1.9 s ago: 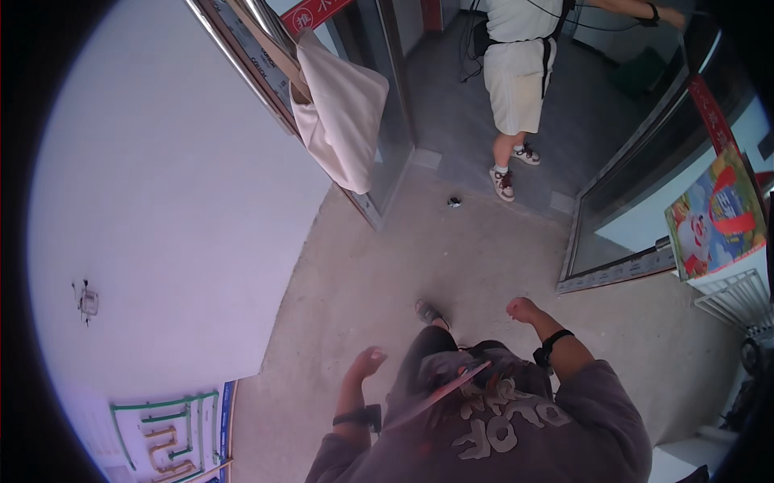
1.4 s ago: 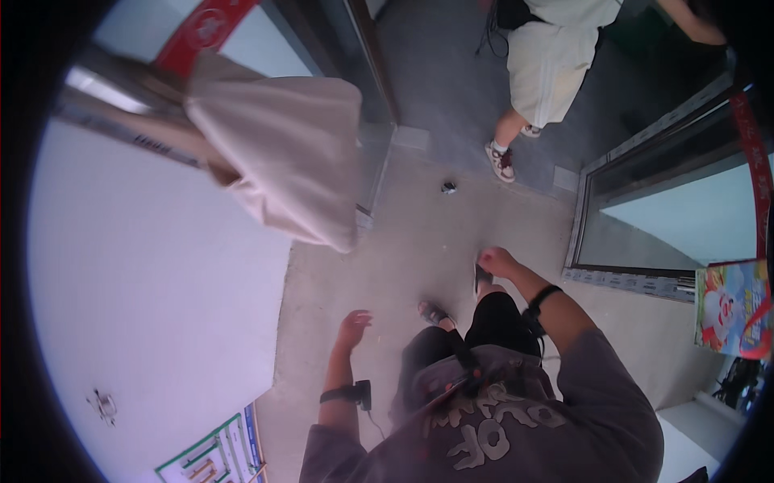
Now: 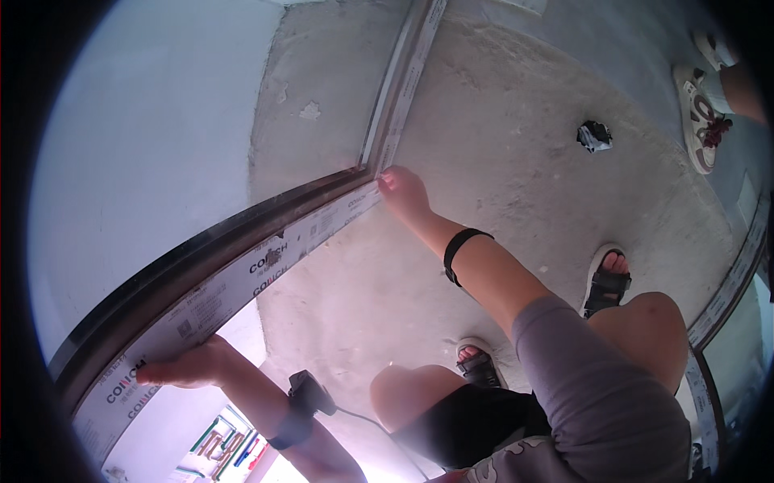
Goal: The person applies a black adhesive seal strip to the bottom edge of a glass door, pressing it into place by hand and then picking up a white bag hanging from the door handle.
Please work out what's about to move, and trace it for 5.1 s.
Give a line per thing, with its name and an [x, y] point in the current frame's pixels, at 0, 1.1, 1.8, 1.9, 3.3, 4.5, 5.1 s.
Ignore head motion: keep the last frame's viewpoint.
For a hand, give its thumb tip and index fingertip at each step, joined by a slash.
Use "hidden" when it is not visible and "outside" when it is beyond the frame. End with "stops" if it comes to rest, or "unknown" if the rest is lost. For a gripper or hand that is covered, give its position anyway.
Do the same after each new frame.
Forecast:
black and white printed film strip: [412, 78] [407, 86] [408, 87] [407, 86] [407, 87] [421, 50] [427, 37]
left hand: [138, 382]/[124, 341] [140, 385]/[120, 344] [140, 383]/[122, 341] [141, 383]/[122, 341] [141, 381]/[121, 342] [155, 387]/[154, 348] [168, 383]/[162, 349]
right hand: [381, 181]/[386, 174] [382, 177]/[384, 177] [383, 176]/[385, 175] [383, 176]/[385, 176] [380, 176]/[383, 174] [380, 181]/[387, 177] [413, 166]/[416, 163]

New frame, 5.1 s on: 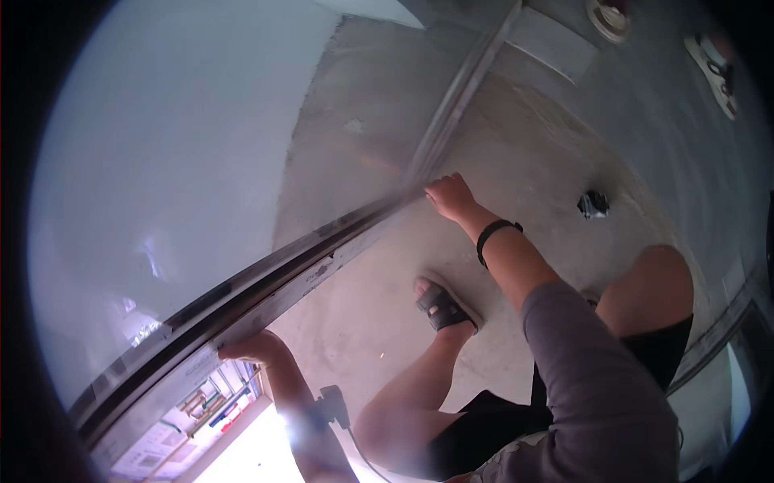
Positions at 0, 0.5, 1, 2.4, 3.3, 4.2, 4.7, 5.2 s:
black and white printed film strip: [468, 93] [464, 97] [469, 86] [563, 66] [541, 32] [535, 52] [613, 40] [720, 167]
left hand: [218, 359]/[201, 326] [217, 365]/[197, 325] [217, 362]/[200, 320] [231, 330]/[224, 305] [236, 323]/[235, 305] [231, 352]/[219, 326] [233, 347]/[225, 321] [236, 310]/[233, 292]
right hand: [433, 197]/[436, 194] [414, 200]/[425, 196] [434, 183]/[442, 186] [688, 135]/[696, 141] outside [578, 66]/[578, 65] [677, 79]/[677, 79] [738, 253]/[735, 246]

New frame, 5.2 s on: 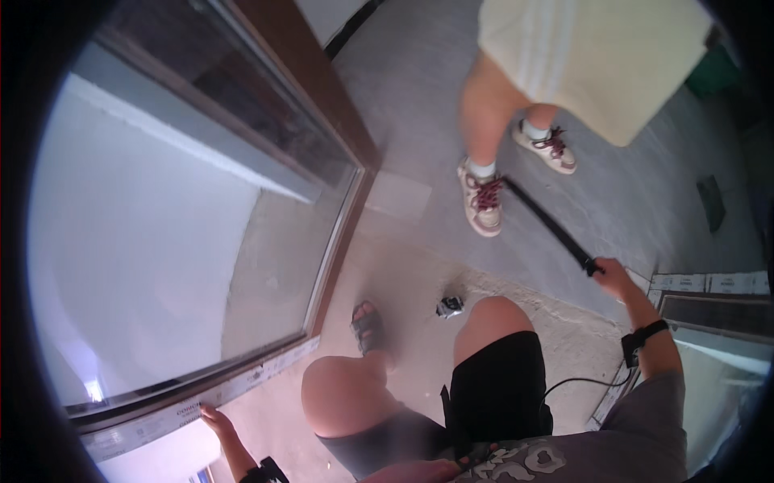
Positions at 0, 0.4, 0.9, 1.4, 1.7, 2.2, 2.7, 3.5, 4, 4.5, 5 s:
black and white printed film strip: [551, 225] [542, 282] [534, 344] outside outside hidden hidden hidden hidden hidden hidden
left hand: [200, 406]/[196, 397] [197, 397]/[194, 389] [241, 419]/[251, 414] outside outside unknown
right hand: [597, 275]/[593, 271] [584, 324]/[586, 321] [575, 391]/[574, 385] outside outside unknown

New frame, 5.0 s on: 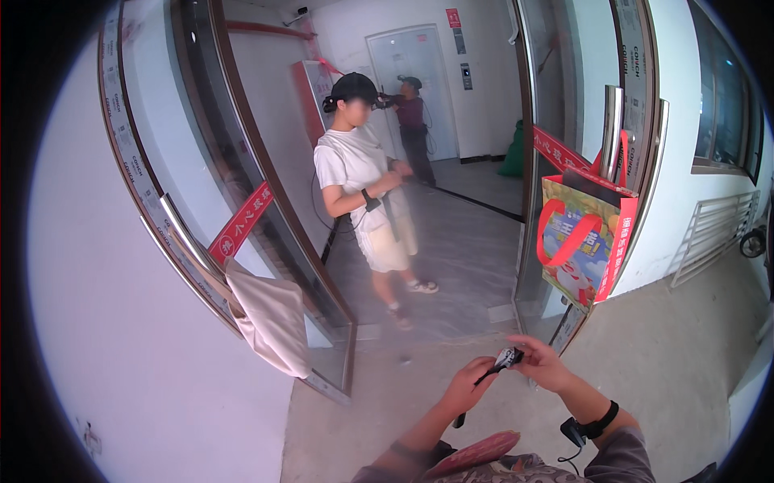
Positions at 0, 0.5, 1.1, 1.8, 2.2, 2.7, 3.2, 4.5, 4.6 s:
black and white printed film strip: [497, 366] [474, 361] [465, 352] [457, 336] [416, 338] [412, 334] [430, 341] [437, 358] [445, 357]
left hand: [495, 375]/[496, 365] [468, 377]/[460, 373] [450, 349]/[455, 337] [415, 311]/[420, 303] [368, 311]/[374, 298] [369, 309]/[376, 298] [380, 319]/[390, 306] [323, 342]/[322, 324] [327, 344]/[327, 328]
right hand: [517, 370]/[510, 340] [490, 358]/[489, 345] [477, 361]/[472, 343] [494, 352]/[495, 332] [453, 405]/[446, 390] [429, 406]/[433, 376] [434, 393]/[436, 378] [537, 357]/[538, 361] [545, 353]/[547, 354]

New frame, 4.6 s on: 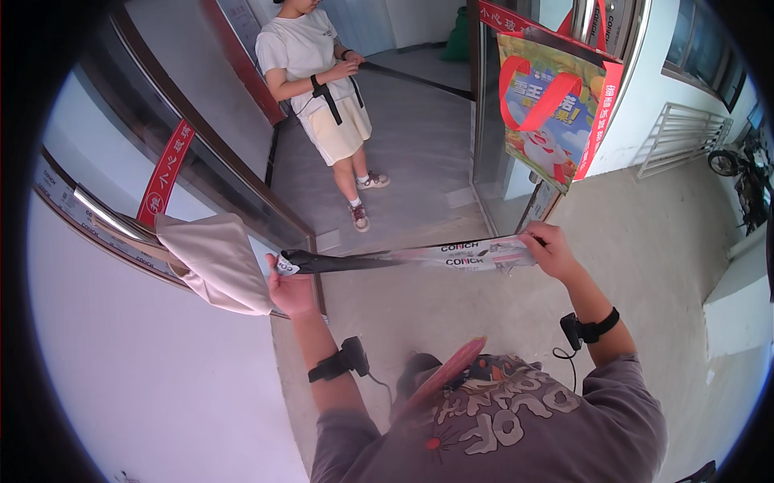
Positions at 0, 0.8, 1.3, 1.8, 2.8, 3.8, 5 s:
black and white printed film strip: [405, 257] [464, 244] [465, 241] [459, 240] [466, 252] [409, 272] [494, 296]
left hand: [274, 273]/[268, 254] [349, 257]/[345, 242] [354, 250]/[361, 239] [348, 252]/[353, 244] [352, 251]/[355, 251] [299, 237]/[300, 240] [386, 296]/[380, 287]
right hand: [522, 239]/[523, 241] [588, 217]/[591, 220] [590, 226]/[590, 234] [580, 236]/[582, 244] [592, 240]/[592, 248] [528, 278]/[525, 283] [519, 283]/[503, 280]

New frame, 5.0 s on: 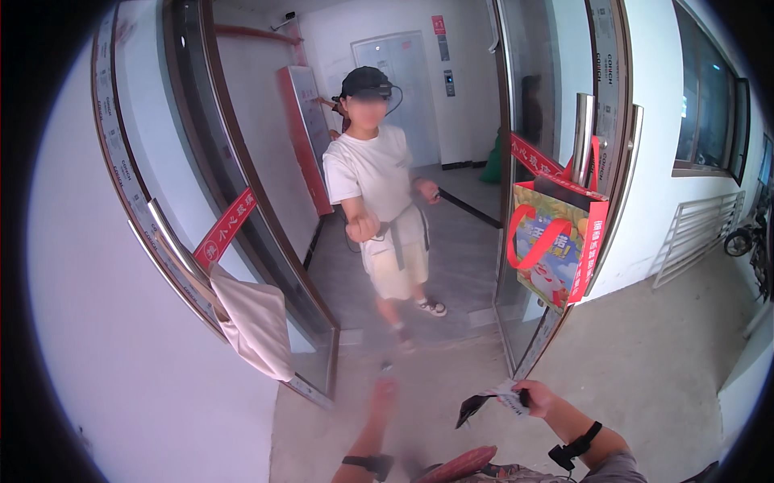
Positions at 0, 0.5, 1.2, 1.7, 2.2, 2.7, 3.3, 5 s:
black and white printed film strip: [490, 400] [479, 401] [483, 415] [473, 414] [460, 428] [412, 447] [470, 482] outside
left hand: [395, 392]/[391, 383] [462, 402]/[466, 392] [475, 411]/[477, 406] [457, 407]/[459, 403] [439, 422]/[441, 416] [409, 444]/[405, 424] [460, 482]/[459, 462] outside/[490, 482]
right hand: [513, 389]/[500, 387] [492, 396]/[476, 390] [494, 398]/[480, 409] [489, 408]/[482, 411] [482, 402]/[476, 396] [426, 435]/[424, 423] [495, 469]/[500, 457] outside

